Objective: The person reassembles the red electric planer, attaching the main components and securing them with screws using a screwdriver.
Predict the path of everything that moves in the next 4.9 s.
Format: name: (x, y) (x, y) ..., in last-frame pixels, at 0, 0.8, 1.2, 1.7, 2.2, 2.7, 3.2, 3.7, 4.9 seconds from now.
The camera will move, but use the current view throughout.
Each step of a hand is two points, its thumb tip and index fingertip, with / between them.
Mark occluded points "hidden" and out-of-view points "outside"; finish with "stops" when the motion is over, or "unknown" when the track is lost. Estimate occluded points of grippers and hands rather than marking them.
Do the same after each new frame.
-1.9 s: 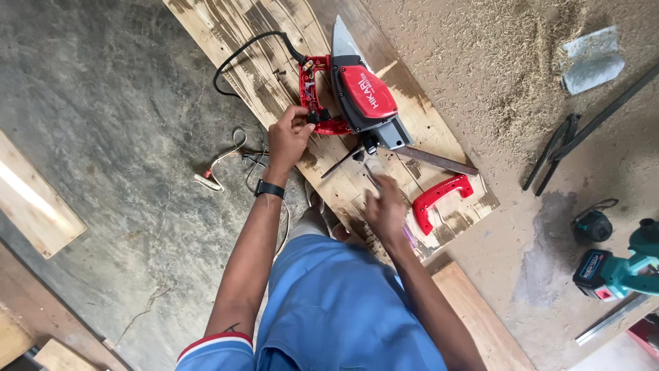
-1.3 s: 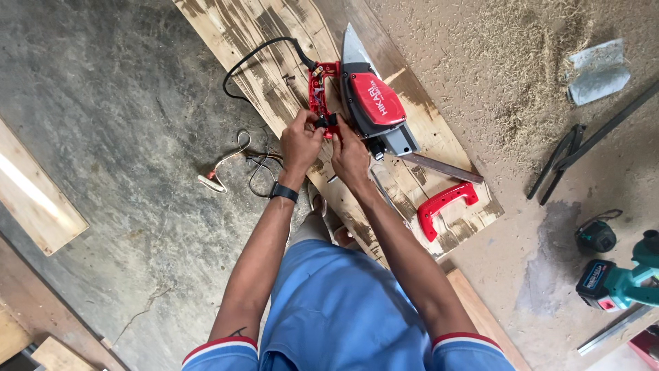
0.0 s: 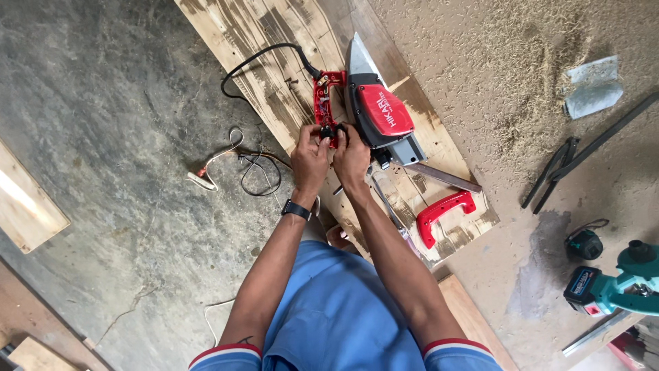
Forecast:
right hand: (341, 132)/(341, 123) (344, 131)/(343, 121) (349, 149)/(346, 125) (345, 153)/(342, 125) (338, 149)/(340, 126) (339, 141)/(340, 123) (341, 138)/(341, 122) stops

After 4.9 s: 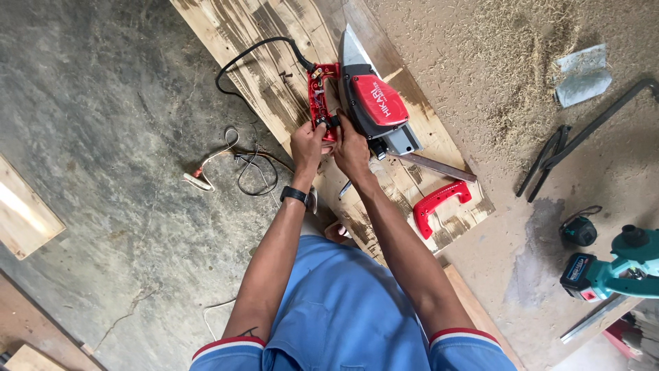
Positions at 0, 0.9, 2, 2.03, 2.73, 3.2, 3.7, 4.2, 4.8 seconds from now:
right hand: (338, 127)/(337, 110) (339, 124)/(337, 113) (339, 136)/(335, 115) (339, 135)/(335, 115) (339, 143)/(336, 115) (336, 146)/(337, 115) (335, 148)/(336, 115) (333, 143)/(339, 114) (335, 122)/(334, 122)

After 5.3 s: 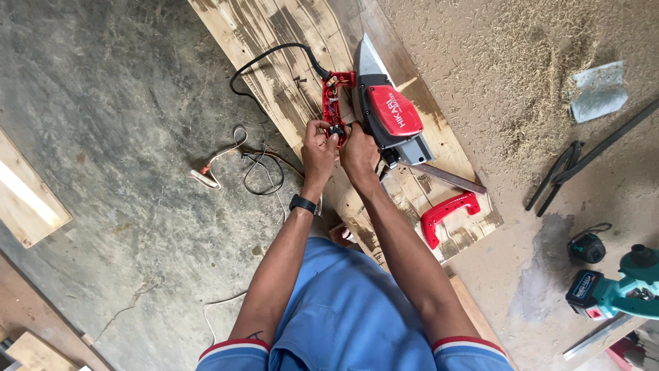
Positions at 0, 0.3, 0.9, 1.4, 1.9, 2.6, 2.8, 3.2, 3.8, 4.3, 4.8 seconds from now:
left hand: (333, 135)/(328, 126) (338, 137)/(329, 131) (340, 139)/(334, 134) (332, 137)/(331, 123) (330, 125)/(331, 117) (331, 107)/(334, 99) (330, 105)/(332, 101) (332, 104)/(331, 103) (317, 74)/(317, 76) (315, 68)/(317, 72) (307, 59)/(313, 62)
right hand: (349, 128)/(348, 131) (347, 130)/(349, 127) (352, 136)/(353, 124) (353, 136)/(359, 124) (350, 134)/(351, 124) stops

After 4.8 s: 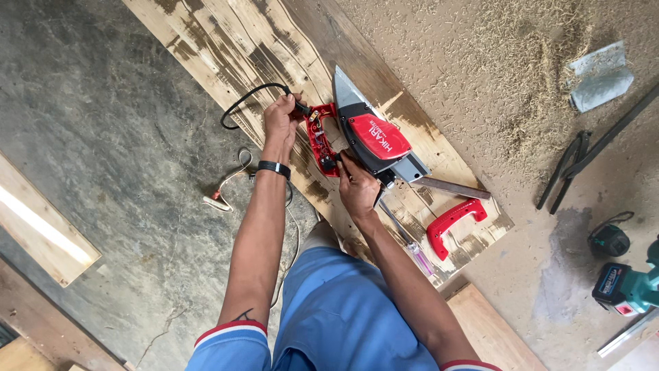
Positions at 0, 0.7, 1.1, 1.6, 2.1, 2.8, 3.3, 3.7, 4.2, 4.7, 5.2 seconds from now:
left hand: (289, 94)/(296, 95) (302, 110)/(303, 120) (311, 112)/(313, 117) (319, 152)/(324, 145) (331, 156)/(326, 145) (331, 157)/(327, 153) (324, 161)/(318, 152) (322, 160)/(321, 151) (328, 172)/(322, 160) (332, 166)/(334, 157) (324, 165)/(332, 156)
right hand: (340, 165)/(340, 155) (340, 165)/(340, 155) (339, 165)/(340, 155) (338, 164)/(340, 155) (340, 157)/(340, 151) (341, 160)/(339, 150) (393, 218)/(389, 195) (448, 252)/(456, 237) (453, 264)/(465, 250) (453, 264)/(460, 249) (454, 264)/(460, 249)

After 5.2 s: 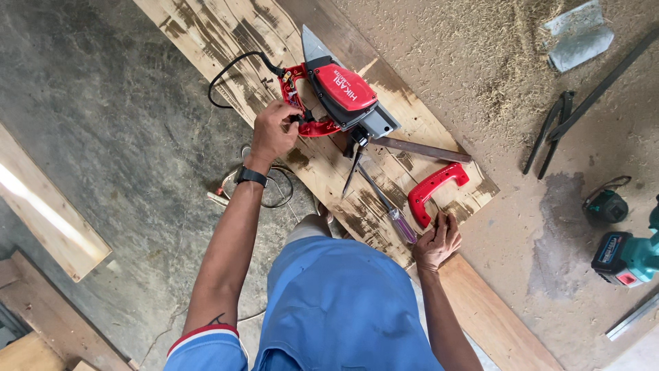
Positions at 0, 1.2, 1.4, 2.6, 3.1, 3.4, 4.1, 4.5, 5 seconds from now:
left hand: (296, 123)/(302, 113) (300, 128)/(307, 120) (299, 123)/(284, 111) (305, 124)/(306, 122) stops
right hand: (434, 229)/(439, 213) (433, 230)/(437, 213) (432, 228)/(441, 211) (304, 138)/(321, 120) (303, 138)/(321, 119) (306, 138)/(321, 116) (419, 211)/(431, 201) (404, 219)/(435, 203) (416, 222)/(433, 206)

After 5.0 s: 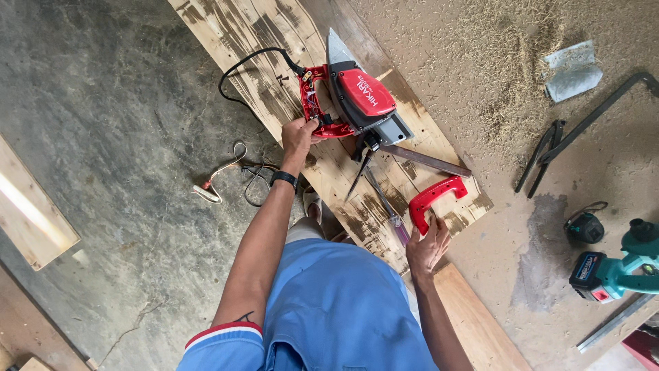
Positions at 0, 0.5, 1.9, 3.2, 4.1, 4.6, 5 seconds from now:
red plastic handle cover: (432, 194) (445, 196) (428, 198) (450, 169) (417, 167) (395, 153) (355, 141)
left hand: (316, 121)/(318, 123) (306, 114)/(314, 116) (307, 100)/(311, 97) (306, 94)/(304, 91) (310, 97)/(315, 93) (308, 97)/(309, 90) (294, 100)/(301, 78)
right hand: (416, 230)/(433, 215) (426, 231)/(436, 224) (413, 233)/(423, 228) (423, 211)/(437, 203) (404, 214)/(414, 205) (391, 201)/(399, 191) (363, 188)/(368, 175)

